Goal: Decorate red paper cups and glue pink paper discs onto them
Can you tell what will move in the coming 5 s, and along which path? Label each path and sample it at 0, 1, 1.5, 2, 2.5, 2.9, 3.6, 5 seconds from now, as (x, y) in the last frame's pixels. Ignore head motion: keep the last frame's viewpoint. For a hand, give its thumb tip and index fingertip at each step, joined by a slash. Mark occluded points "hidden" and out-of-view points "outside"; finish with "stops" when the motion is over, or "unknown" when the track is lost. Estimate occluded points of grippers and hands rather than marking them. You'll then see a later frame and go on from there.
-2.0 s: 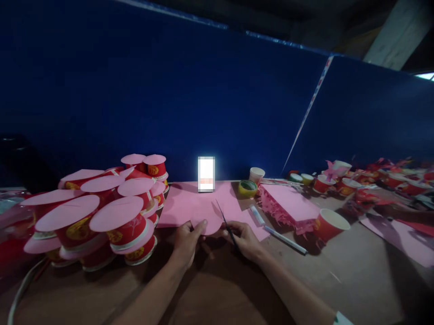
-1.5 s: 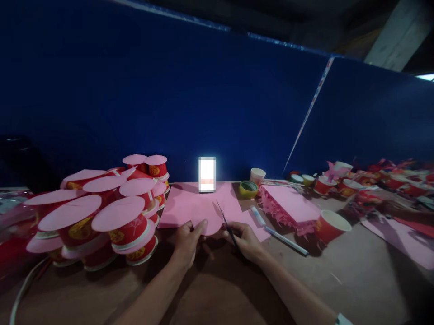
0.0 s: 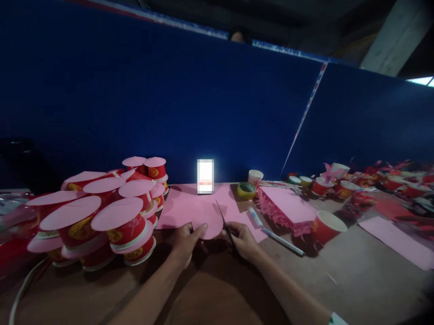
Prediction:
black-handled scissors: (225, 225) (234, 217) (234, 218) (234, 220) (232, 221) (234, 223) (230, 219) (223, 221)
pink paper disc: (207, 222) (206, 221) (203, 221) (207, 221) (207, 222) (206, 217) (209, 212) (206, 212)
left hand: (207, 224)/(207, 226) (209, 227)/(206, 223) (208, 228)/(202, 222) (206, 227)/(202, 223) (207, 228)/(203, 220) (205, 223)/(203, 219) (207, 217)/(206, 214) (205, 215)/(204, 213)
right hand: (220, 234)/(218, 231) (230, 223)/(237, 227) (230, 224)/(235, 224) (231, 225)/(237, 225) (229, 226)/(237, 231) (230, 224)/(237, 227) (225, 224)/(232, 226) (220, 229)/(217, 226)

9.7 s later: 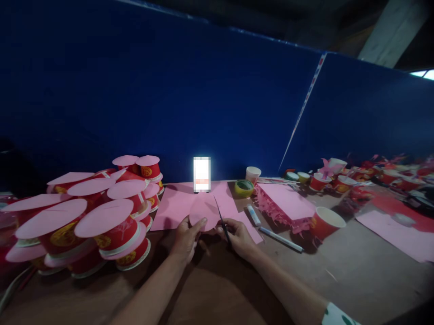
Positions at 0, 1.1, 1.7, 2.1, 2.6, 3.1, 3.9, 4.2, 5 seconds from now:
black-handled scissors: (222, 222) (221, 223) (222, 223) (222, 222) (222, 222) (222, 221) (220, 223) (219, 223) (238, 210)
pink paper disc: (204, 213) (203, 213) (204, 216) (203, 214) (203, 215) (203, 215) (199, 211) (193, 206) (200, 210)
left hand: (207, 218)/(204, 214) (204, 216)/(201, 212) (205, 217)/(203, 213) (205, 216)/(202, 213) (205, 217)/(202, 213) (204, 216)/(202, 213) (200, 216)/(196, 217) (195, 213)/(191, 215) (200, 214)/(193, 215)
right hand: (216, 231)/(215, 227) (216, 231)/(215, 227) (216, 231)/(214, 227) (215, 232)/(214, 227) (215, 231)/(214, 227) (216, 231)/(214, 227) (218, 236)/(225, 232) (219, 234)/(225, 232) (230, 219)/(234, 218)

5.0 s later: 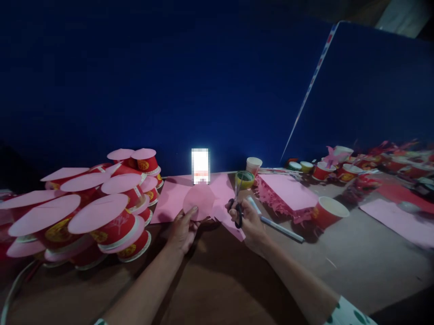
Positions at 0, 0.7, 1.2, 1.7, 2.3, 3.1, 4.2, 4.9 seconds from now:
black-handled scissors: (237, 202) (220, 212) (219, 215) (217, 219) (216, 218) (220, 215) stops
pink paper disc: (199, 203) (194, 201) (191, 200) (188, 199) (188, 200) (196, 202) (201, 205) (203, 206)
left hand: (199, 207)/(192, 208) (197, 209)/(190, 209) (195, 208)/(189, 210) (193, 207)/(188, 209) (195, 208)/(189, 207) (203, 210)/(200, 206) (209, 213)/(208, 209) (210, 214)/(208, 208)
right hand: (229, 211)/(233, 210) (222, 222)/(219, 212) (219, 225)/(216, 212) (218, 229)/(213, 218) (217, 230)/(214, 220) (219, 225)/(216, 217) (216, 225)/(216, 214) (217, 224)/(217, 212)

